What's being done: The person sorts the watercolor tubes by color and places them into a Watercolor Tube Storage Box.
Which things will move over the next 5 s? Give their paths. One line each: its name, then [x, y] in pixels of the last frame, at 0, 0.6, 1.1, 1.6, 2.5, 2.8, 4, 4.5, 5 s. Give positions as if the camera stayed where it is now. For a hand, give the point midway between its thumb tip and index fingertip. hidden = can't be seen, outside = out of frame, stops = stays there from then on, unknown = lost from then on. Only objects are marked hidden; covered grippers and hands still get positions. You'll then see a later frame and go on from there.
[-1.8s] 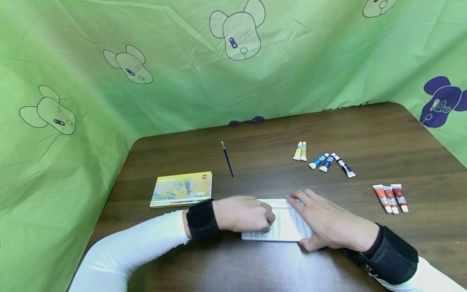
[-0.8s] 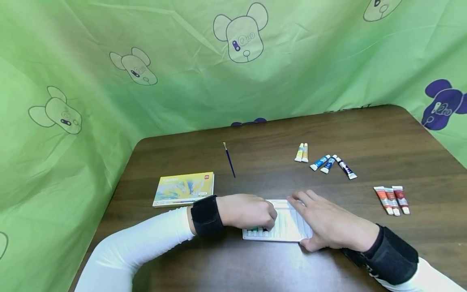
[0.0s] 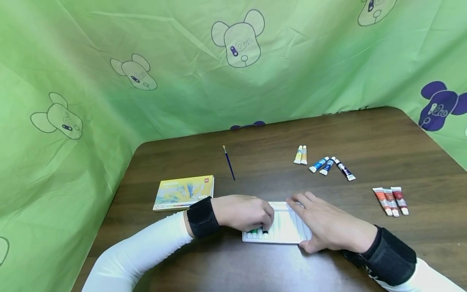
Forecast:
lemon yellow paint tube: [298, 155] [298, 155] [298, 155] [298, 155] [298, 155] [299, 157] [289, 163] stops
left hand: [269, 228] [275, 189] [281, 181] [288, 173] [304, 158] [307, 158] [296, 164] [294, 165] [292, 163]

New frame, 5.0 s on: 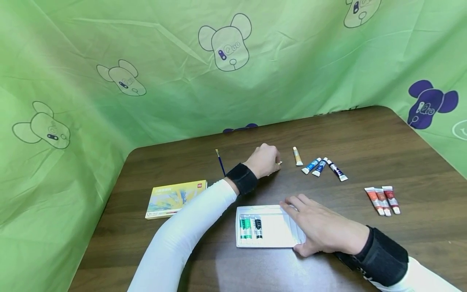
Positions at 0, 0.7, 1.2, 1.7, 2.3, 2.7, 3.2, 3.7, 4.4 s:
lemon yellow paint tube: [279, 164] [276, 166] [270, 173] [268, 197] [271, 213] [271, 215] hidden hidden [263, 222]
left hand: [285, 165] [278, 168] [274, 175] [276, 200] [274, 219] [276, 219] [271, 223] [269, 227] [261, 195]

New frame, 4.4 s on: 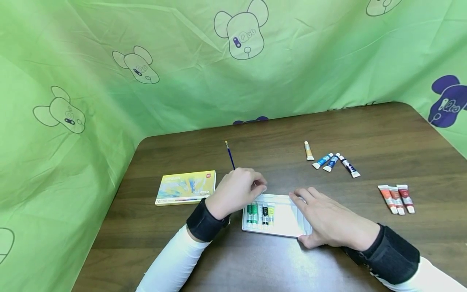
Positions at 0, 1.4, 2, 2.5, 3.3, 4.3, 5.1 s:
ochre yellow paint tube: [309, 151] [309, 151] [309, 151] [309, 151] [309, 155] [299, 161] [289, 163]
left hand: [271, 188] [279, 203] [285, 182] [308, 165] [314, 157] [309, 161] [300, 160]

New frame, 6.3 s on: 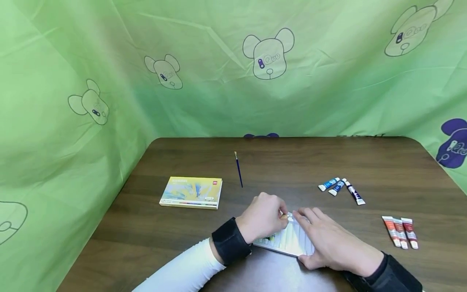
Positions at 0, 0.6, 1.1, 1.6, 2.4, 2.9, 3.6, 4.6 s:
ochre yellow paint tube: [284, 217] hidden hidden hidden hidden [279, 231] stops
left hand: [291, 219] [292, 228] [291, 229] [293, 229] [289, 225] [294, 215] [327, 189] [336, 184]

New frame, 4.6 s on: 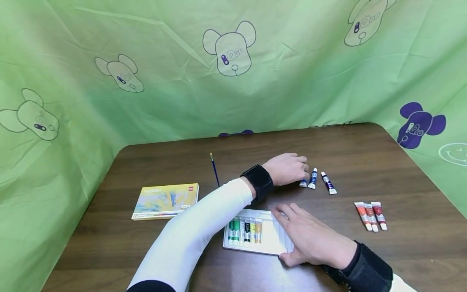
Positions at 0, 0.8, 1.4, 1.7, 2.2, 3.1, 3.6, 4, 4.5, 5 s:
light blue paint tube: [304, 179] [296, 178] [287, 183] [284, 185] [276, 196] [266, 224] hidden hidden hidden [265, 232]
left hand: [311, 178] [300, 180] [294, 182] [292, 185] [285, 196] [275, 225] [276, 230] [274, 228] [272, 230] [273, 213]

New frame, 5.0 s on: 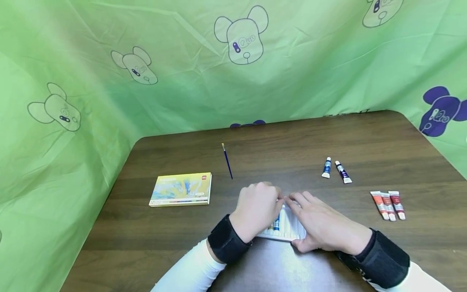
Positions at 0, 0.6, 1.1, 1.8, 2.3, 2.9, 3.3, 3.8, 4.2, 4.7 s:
dark blue paint tube: [327, 167] [327, 167] [327, 167] [327, 167] [326, 169] [326, 172] [321, 169] [319, 169] [317, 168] [304, 169]
left hand: [286, 202] [291, 186] [304, 181] [335, 174] [338, 176] [331, 174] [325, 172] [319, 171] [317, 172] [308, 173]

